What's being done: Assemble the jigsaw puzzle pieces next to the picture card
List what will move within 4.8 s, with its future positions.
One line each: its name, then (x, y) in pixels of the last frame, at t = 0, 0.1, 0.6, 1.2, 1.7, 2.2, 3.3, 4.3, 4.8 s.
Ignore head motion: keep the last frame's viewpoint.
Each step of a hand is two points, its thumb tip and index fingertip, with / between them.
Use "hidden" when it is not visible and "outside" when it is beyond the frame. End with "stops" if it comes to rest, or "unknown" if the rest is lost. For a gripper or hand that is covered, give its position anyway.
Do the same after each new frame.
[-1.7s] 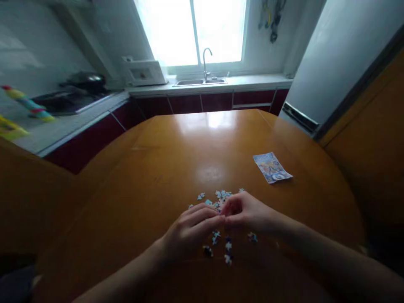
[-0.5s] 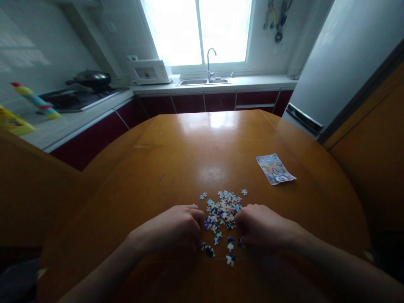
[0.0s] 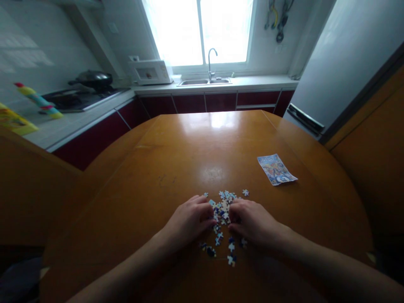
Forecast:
left hand: (215, 221)/(211, 222) (213, 221)/(210, 222) (219, 217)/(225, 209) (219, 216)/(220, 218) (199, 205)/(197, 211) (217, 213)/(224, 211) (221, 217)/(221, 216) (205, 196)/(206, 196) (209, 200)/(215, 196)
right hand: (234, 228)/(235, 225) (235, 230)/(235, 228) (267, 224)/(265, 219) (234, 214)/(232, 216) (256, 197)/(257, 201) (227, 211)/(222, 212) (261, 189)/(257, 193) (236, 194)/(233, 197) (245, 183)/(241, 186)

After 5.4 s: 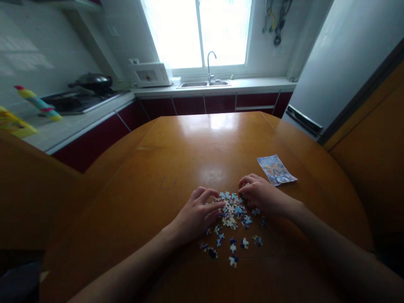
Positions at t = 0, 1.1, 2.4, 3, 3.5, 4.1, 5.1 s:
left hand: (219, 212)/(228, 206) (220, 211)/(221, 213) (227, 233)/(236, 207) (224, 225)/(231, 213) (229, 232)/(228, 231) (227, 227)/(230, 228) (224, 224)/(232, 212)
right hand: (244, 195)/(238, 200) (234, 207)/(233, 213) (242, 202)/(243, 204) (241, 219)/(239, 222) (236, 209)/(238, 214) (232, 216)/(231, 218) (240, 193)/(240, 197)

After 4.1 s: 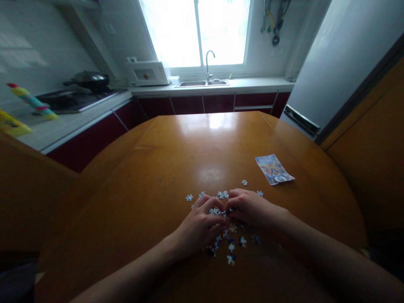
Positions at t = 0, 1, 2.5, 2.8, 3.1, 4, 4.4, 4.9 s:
left hand: (225, 226)/(228, 226) (222, 223)/(230, 211) (230, 246)/(240, 224) (231, 249)/(243, 227) (230, 249)/(242, 228) (229, 251)/(242, 227) (230, 254)/(242, 231) (226, 242)/(238, 222)
right hand: (230, 215)/(229, 217) (238, 192)/(238, 196) (254, 220)/(256, 216) (248, 217)/(251, 214) (245, 218)/(247, 215) (257, 171)/(252, 172) (257, 180)/(254, 185) (255, 180)/(254, 186)

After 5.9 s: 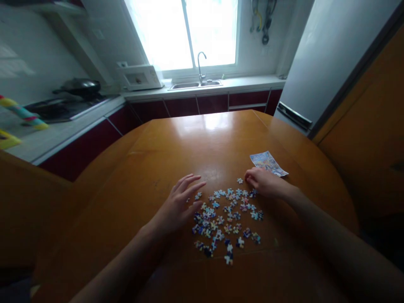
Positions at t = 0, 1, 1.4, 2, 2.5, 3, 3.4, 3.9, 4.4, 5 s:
left hand: (200, 201)/(207, 185) (208, 213)/(210, 206) (206, 210)/(207, 210) (188, 223)/(183, 220) (193, 215)/(192, 216) (193, 220)/(191, 219) (194, 219)/(193, 220) (191, 197)/(197, 197) (196, 193)/(202, 183) (218, 207)/(223, 191)
right hand: (248, 180)/(247, 185) (248, 182)/(246, 185) (247, 183)/(246, 184) (247, 183)/(246, 184) (247, 183)/(247, 184) (246, 182)/(246, 184) (246, 182)/(246, 184) (248, 179)/(244, 181) (251, 182)/(244, 184) (258, 191)/(251, 196)

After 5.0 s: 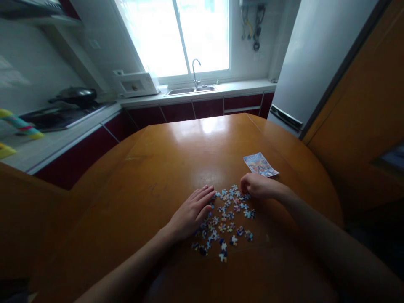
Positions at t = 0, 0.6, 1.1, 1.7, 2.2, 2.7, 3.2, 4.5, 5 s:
pale jigsaw piece: (234, 188) (234, 188) (234, 188) (234, 188) (233, 186) (233, 182) (233, 179) hidden hidden
light blue jigsaw piece: hidden hidden hidden hidden hidden hidden hidden (223, 191) (229, 178)
left hand: (212, 208)/(217, 192) (217, 194)/(229, 191) (195, 168)/(199, 174) (195, 170)/(199, 178) (207, 179)/(207, 186) stops
right hand: (251, 191)/(244, 197) (242, 182)/(236, 185) (238, 179)/(236, 182) (238, 180)/(236, 182) (235, 182)/(238, 183) (237, 185)/(239, 185) (237, 181)/(236, 181) (224, 191)/(221, 194) (226, 190)/(225, 191)

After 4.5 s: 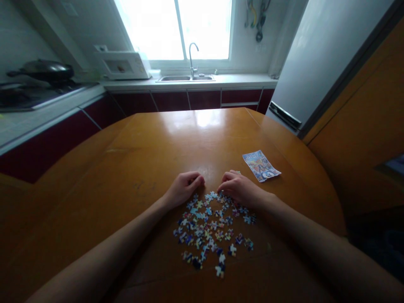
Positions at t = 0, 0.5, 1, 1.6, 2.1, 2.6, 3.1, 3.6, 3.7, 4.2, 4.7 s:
light blue jigsaw piece: (220, 193) (227, 178) (234, 165) stops
right hand: (222, 192)/(218, 196) (224, 191)/(223, 193) (234, 165)/(234, 167) (240, 162)/(237, 162) (241, 167)/(238, 165) (238, 171)/(237, 173) (231, 177)/(231, 167) (230, 179)/(229, 168) (230, 178)/(229, 167) (238, 165)/(233, 162) (238, 169)/(232, 170)

